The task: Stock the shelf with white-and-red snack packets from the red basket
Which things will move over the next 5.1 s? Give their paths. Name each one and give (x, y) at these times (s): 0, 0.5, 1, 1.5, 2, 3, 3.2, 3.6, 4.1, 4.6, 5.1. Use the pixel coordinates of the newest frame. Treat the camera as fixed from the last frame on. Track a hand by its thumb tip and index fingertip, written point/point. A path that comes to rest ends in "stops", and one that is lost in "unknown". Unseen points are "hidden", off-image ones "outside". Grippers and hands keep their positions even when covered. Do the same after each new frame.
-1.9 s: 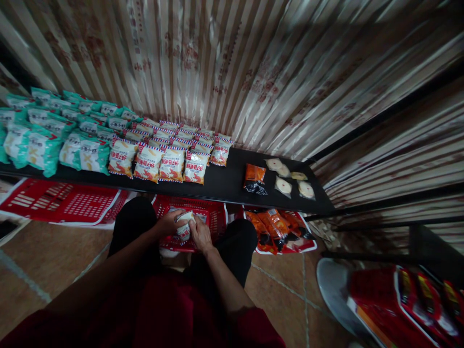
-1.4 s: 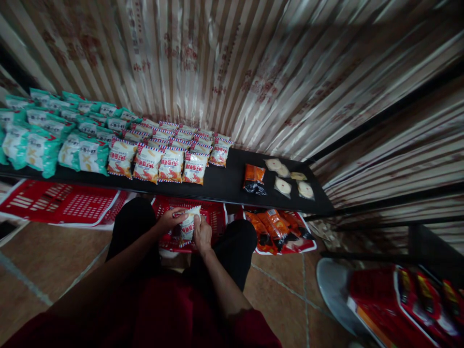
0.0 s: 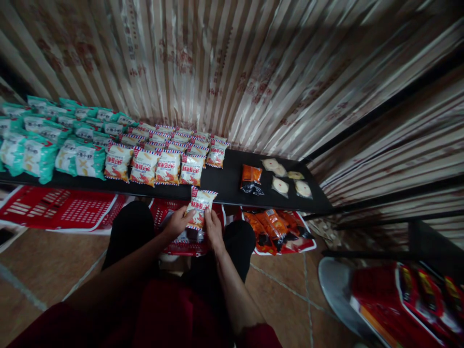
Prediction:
white-and-red snack packet: (200, 208) (212, 200) (222, 188) (223, 179) (222, 171) (217, 164) stops
left hand: (195, 212)/(194, 213) (208, 204)/(205, 207) (210, 197)/(210, 192) (211, 197)/(213, 182) (214, 194)/(216, 180) (212, 186)/(213, 174) (212, 186)/(212, 173) (212, 187)/(213, 174) (214, 187)/(213, 176) (211, 198)/(216, 200) (201, 216)/(203, 217)
right hand: (207, 210)/(201, 210) (216, 208)/(211, 205) (223, 195)/(222, 193) (225, 185)/(224, 185) (224, 177)/(222, 177) (221, 170)/(223, 165) (221, 169)/(223, 164) (221, 170)/(225, 164) (222, 172)/(224, 168) (221, 185)/(217, 180) (205, 206)/(199, 198)

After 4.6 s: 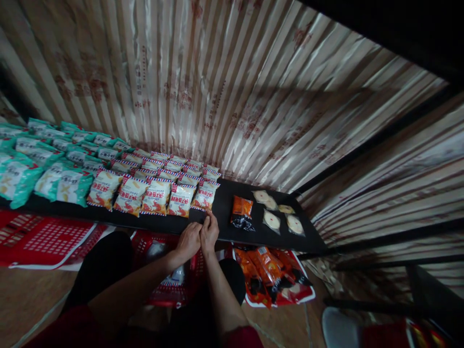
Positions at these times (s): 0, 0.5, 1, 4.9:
white-and-red snack packet: (177, 274) hidden hidden (171, 263)
left hand: (198, 232)/(203, 235) (185, 253)/(188, 253) (176, 261)/(179, 260) (159, 269)/(162, 267)
right hand: (209, 218)/(206, 212) (190, 242)/(185, 232) (180, 252)/(173, 244) (168, 274)/(169, 267)

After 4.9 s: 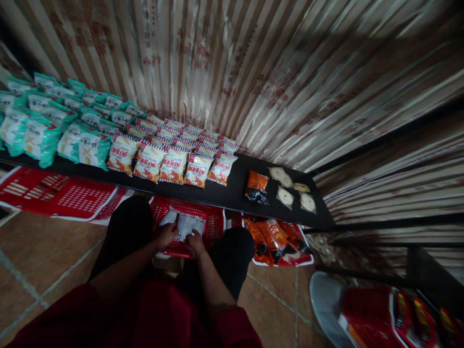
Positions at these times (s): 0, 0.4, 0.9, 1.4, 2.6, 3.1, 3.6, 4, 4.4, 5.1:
white-and-red snack packet: (186, 226) (181, 227) (180, 228) (184, 231) (187, 233) (190, 234) (190, 234) (191, 235) (188, 231) (187, 227)
left hand: (177, 230)/(179, 228) (182, 225)/(180, 228) (182, 226)/(181, 226) (182, 229)/(181, 230) (179, 228)/(181, 217) (184, 233)/(189, 223) (190, 251)/(193, 228) (185, 250)/(191, 229) (180, 244)/(187, 224) (180, 236)/(185, 221)
right hand: (185, 234)/(185, 229) (182, 234)/(183, 228) (184, 228)/(182, 228) (187, 228)/(185, 230) (192, 225)/(191, 230) unknown

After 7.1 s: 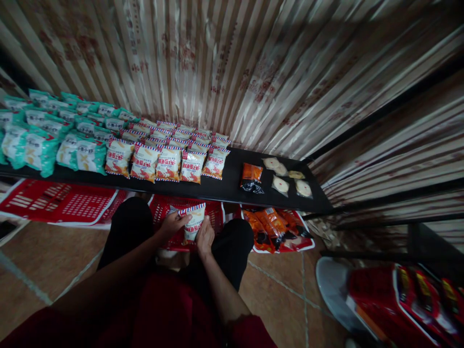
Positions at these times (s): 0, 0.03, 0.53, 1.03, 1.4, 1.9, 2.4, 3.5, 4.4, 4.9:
white-and-red snack packet: (193, 221) (193, 221) (199, 216) (200, 215) (199, 213) (199, 209) (205, 208) (211, 201) (218, 189) (221, 180)
left hand: (195, 218)/(189, 218) (195, 217)/(189, 218) (197, 220)/(196, 215) (196, 227)/(195, 215) (195, 221)/(195, 212) (195, 214)/(194, 207) unknown
right hand: (207, 217)/(199, 220) (207, 217)/(199, 219) (213, 214)/(204, 217) (213, 213)/(203, 214) (213, 213)/(200, 214) (201, 222)/(203, 211) (205, 219)/(208, 210) (212, 209)/(212, 203) (220, 197)/(219, 192) (223, 189)/(222, 184)

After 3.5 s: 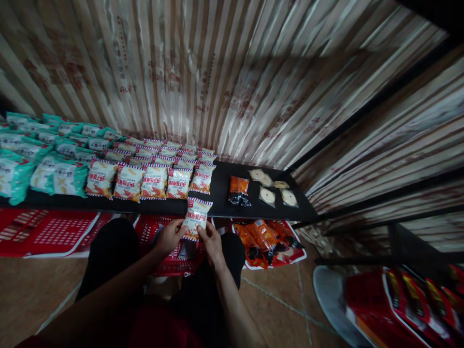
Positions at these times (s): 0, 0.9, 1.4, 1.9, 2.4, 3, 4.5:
white-and-red snack packet: (196, 218) (204, 206) (207, 197) (209, 190) (204, 186) stops
left hand: (187, 228)/(187, 223) (194, 214)/(194, 211) (196, 207)/(196, 202) (198, 214)/(201, 201) (195, 215)/(200, 204) (188, 212)/(195, 200) (184, 231)/(194, 225)
right hand: (199, 228)/(199, 220) (206, 213)/(206, 208) (209, 204)/(209, 199) (210, 197)/(210, 192) (206, 193)/(207, 188) (206, 193)/(211, 186) (204, 217)/(204, 211)

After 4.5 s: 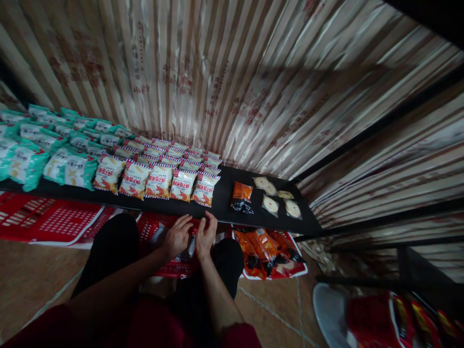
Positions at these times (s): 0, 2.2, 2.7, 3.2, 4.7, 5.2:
white-and-red snack packet: (191, 246) hidden (183, 237) (181, 241) stops

